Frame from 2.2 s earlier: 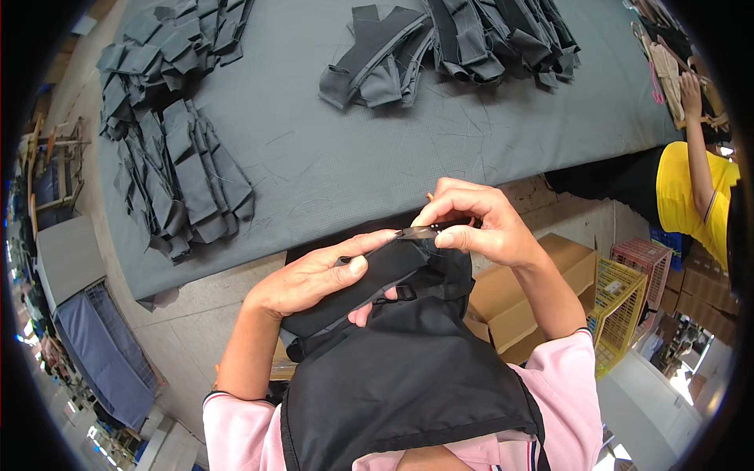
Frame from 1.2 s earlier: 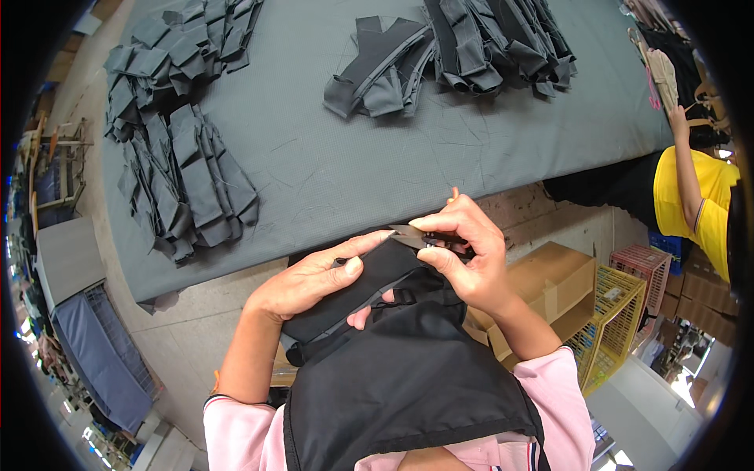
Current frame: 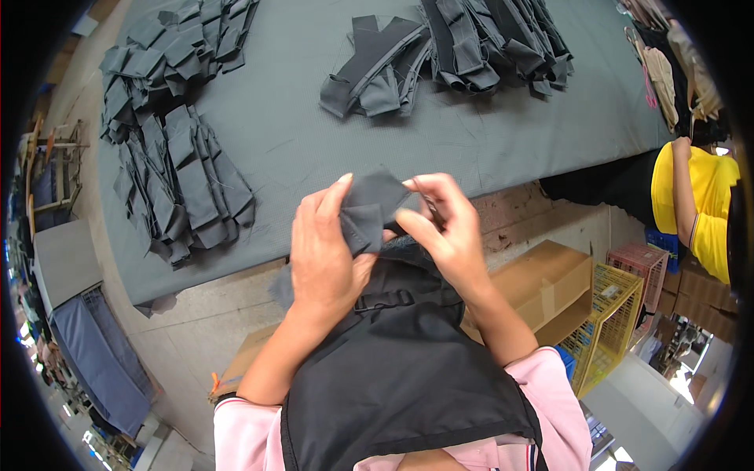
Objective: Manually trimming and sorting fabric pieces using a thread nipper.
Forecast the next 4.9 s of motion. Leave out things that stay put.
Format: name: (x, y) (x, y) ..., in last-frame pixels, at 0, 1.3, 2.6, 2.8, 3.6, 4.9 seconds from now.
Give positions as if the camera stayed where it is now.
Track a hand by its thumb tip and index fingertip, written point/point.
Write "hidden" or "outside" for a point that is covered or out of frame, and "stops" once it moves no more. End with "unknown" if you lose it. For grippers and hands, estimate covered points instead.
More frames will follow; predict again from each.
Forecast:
grey sewn fabric strip: (371, 210) (355, 226) (343, 233) (341, 234) (347, 239) (351, 245)
black thread nipper with orange cord: (429, 210) (399, 224) (379, 275) (391, 252) (400, 229) (373, 233)
left hand: (383, 239)/(345, 173) (363, 228)/(368, 226) (344, 239)/(337, 223) (347, 247)/(343, 221) (358, 252)/(357, 223) (366, 258)/(354, 222)
right hand: (405, 204)/(415, 204) (397, 232)/(401, 213) (368, 267)/(361, 262) (371, 260)/(376, 245) (397, 237)/(400, 213) (387, 240)/(372, 218)

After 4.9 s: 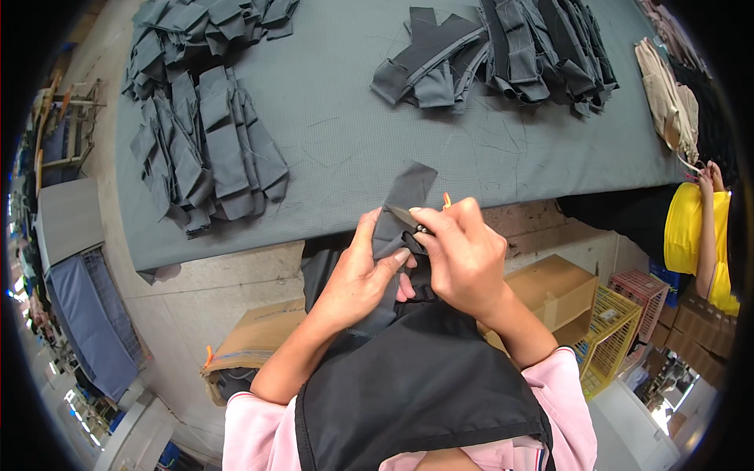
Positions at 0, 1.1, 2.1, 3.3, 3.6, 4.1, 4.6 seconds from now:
grey sewn fabric strip: (389, 235) (377, 225) (353, 219) (359, 212) (374, 232) (376, 253) (374, 236)
black thread nipper with orange cord: (417, 226) (415, 215) (411, 262) (422, 259) (401, 248) (403, 258) (406, 236)
left hand: (403, 251)/(393, 213) (393, 240)/(384, 199) (383, 259)/(368, 199) (382, 249)/(352, 189) (387, 252)/(384, 206) (394, 275)/(395, 219) (390, 252)/(387, 205)
right hand: (428, 235)/(420, 211) (404, 233)/(410, 205) (411, 270)/(417, 239) (417, 262)/(426, 239) (413, 255)/(409, 234) (411, 262)/(404, 245) (419, 245)/(415, 227)

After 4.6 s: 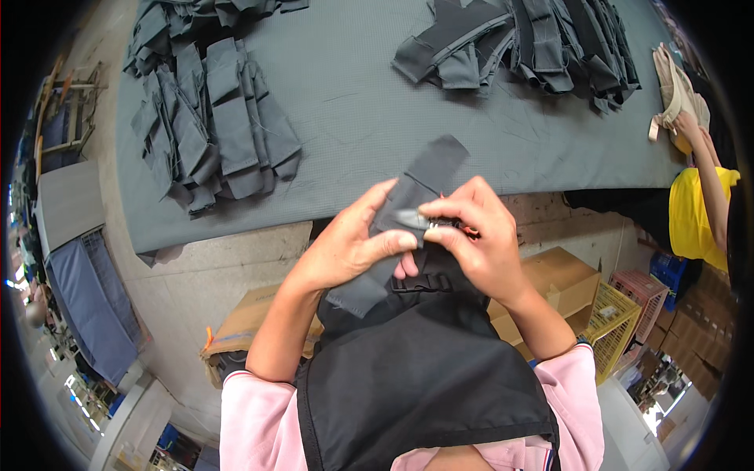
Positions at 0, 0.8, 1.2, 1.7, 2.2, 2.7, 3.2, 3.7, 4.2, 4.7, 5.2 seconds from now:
grey sewn fabric strip: (394, 219) (400, 217) (417, 232) (393, 225) (399, 219) (400, 213) (415, 180) (400, 190) (402, 196) (408, 195) (407, 189)
black thread nipper with orange cord: (429, 221) (461, 197) (430, 159) (452, 228) (454, 225) (437, 210) (455, 159) (479, 214) (470, 221) (443, 226) (477, 232)
left hand: (412, 237)/(407, 187) (396, 225)/(383, 177) (426, 252)/(401, 226) (403, 229)/(394, 210) (409, 231)/(405, 210) (408, 225)/(405, 205) (430, 222)/(418, 177) (419, 250)/(401, 177) (417, 264)/(403, 183) (427, 274)/(411, 196) (388, 179)/(400, 178)
right hand: (442, 231)/(439, 212) (438, 196)/(441, 190) (412, 173)/(412, 176) (445, 238)/(451, 214) (450, 231)/(454, 213) (440, 210)/(444, 196) (431, 159)/(444, 185) (459, 214)/(475, 191) (459, 226)/(469, 205) (441, 234)/(453, 213) (442, 234)/(459, 199)

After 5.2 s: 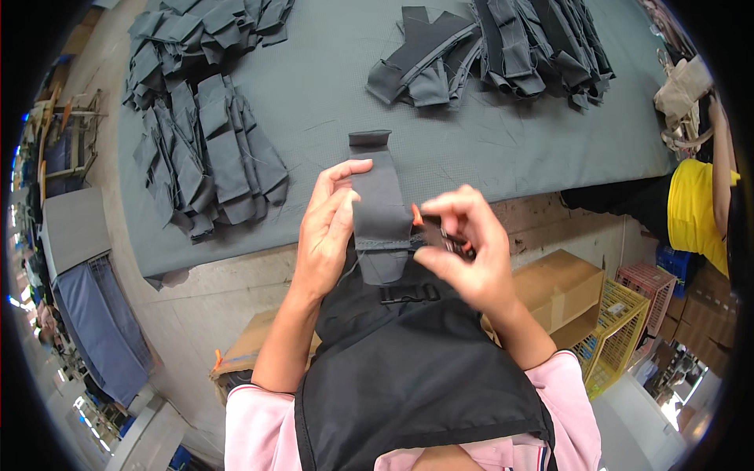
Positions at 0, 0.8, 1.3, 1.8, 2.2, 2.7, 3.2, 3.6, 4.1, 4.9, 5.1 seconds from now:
grey sewn fabric strip: (379, 206) (380, 197) (383, 200) (385, 197) (388, 201) (380, 208) (379, 205) (382, 208) (389, 213) (386, 211) (392, 224)
black thread nipper with orange cord: (448, 240) (444, 240) (436, 244) (435, 242) (420, 249) (442, 218) (438, 214) (434, 218) (431, 220) (442, 215) (428, 232)
left hand: (358, 198)/(374, 196) (390, 242)/(383, 192) (388, 247)/(385, 199) (391, 241)/(384, 195) (394, 246)/(382, 210) (395, 227)/(372, 204) (376, 216)/(364, 213) (380, 221)/(366, 214) (390, 231)/(376, 224) (386, 220)/(355, 232) (388, 219)/(365, 237)
right hand: (415, 246)/(427, 211) (440, 246)/(450, 220) (437, 254)/(439, 233) (437, 251)/(440, 232) (420, 256)/(426, 237) (413, 219)/(420, 222) (431, 223)/(441, 201) (430, 226)/(438, 207) (426, 230)/(434, 207) (433, 235)/(433, 203) (416, 231)/(408, 203)

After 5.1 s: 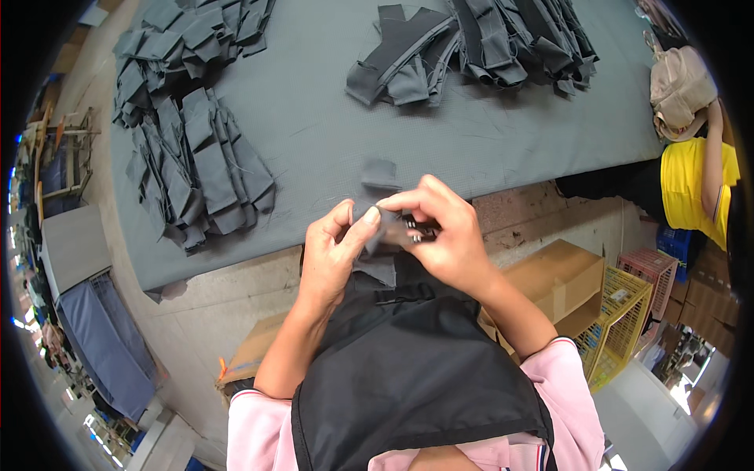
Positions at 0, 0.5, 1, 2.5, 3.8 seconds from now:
grey sewn fabric strip: (379, 224) (363, 219) (370, 228) (365, 230) (374, 239)
black thread nipper with orange cord: (415, 231) (433, 222) (416, 248) (411, 250) (405, 260)
left hand: (374, 220)/(353, 239) (356, 201)/(361, 202) (361, 203)/(362, 215) (351, 201)/(353, 203) (367, 211)/(368, 224)
right hand: (403, 230)/(393, 202) (416, 228)/(426, 206) (410, 256)/(413, 234) (404, 256)/(412, 235) (407, 270)/(405, 247)

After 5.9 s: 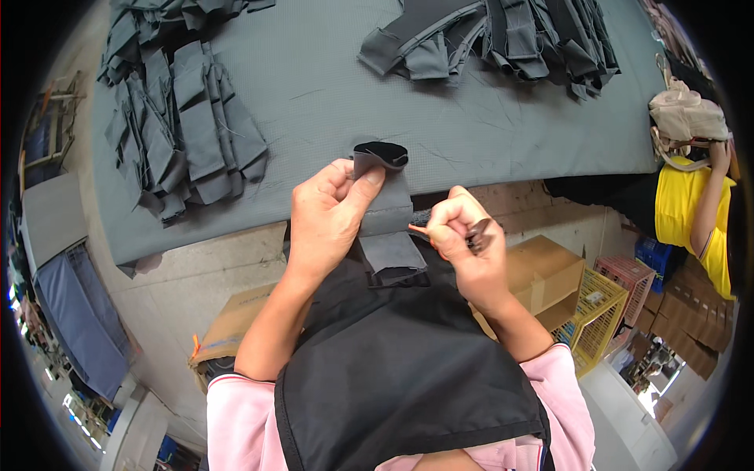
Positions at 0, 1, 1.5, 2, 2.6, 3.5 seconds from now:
grey sewn fabric strip: (386, 210) (386, 214) (393, 207) (401, 213) stops
black thread nipper with orange cord: (476, 238) (524, 252) (428, 233) (511, 209) (441, 252) (453, 239)
left hand: (379, 168)/(381, 167) (378, 172)/(379, 184) (384, 173)/(365, 218) (390, 172)/(365, 217) (388, 171)/(362, 216) (394, 174)/(370, 220)
right hand: (423, 233)/(431, 232) (456, 245)/(460, 247) (408, 226)/(400, 219) (472, 210)/(473, 212) (434, 261)/(442, 237) (426, 247)/(442, 208)

